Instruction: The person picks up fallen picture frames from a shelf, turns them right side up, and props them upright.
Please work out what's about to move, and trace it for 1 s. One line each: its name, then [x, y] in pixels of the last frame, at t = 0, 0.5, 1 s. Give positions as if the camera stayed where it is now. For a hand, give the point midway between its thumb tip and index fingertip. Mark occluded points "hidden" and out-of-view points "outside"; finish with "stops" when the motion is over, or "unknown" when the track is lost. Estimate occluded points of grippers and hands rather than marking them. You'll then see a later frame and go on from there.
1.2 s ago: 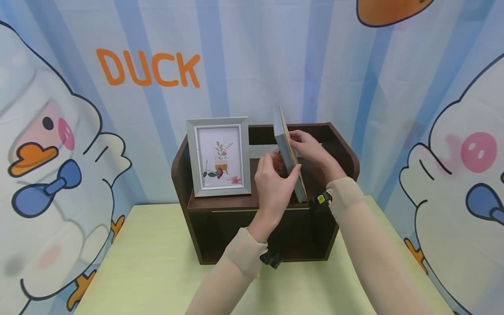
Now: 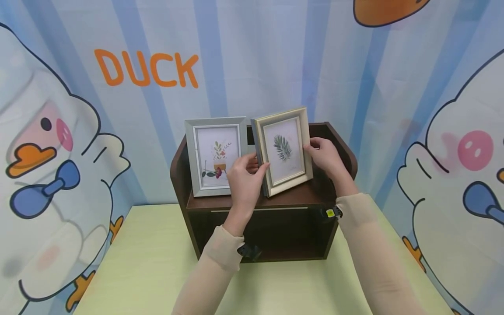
right hand: [301, 143] [309, 151] [314, 159]

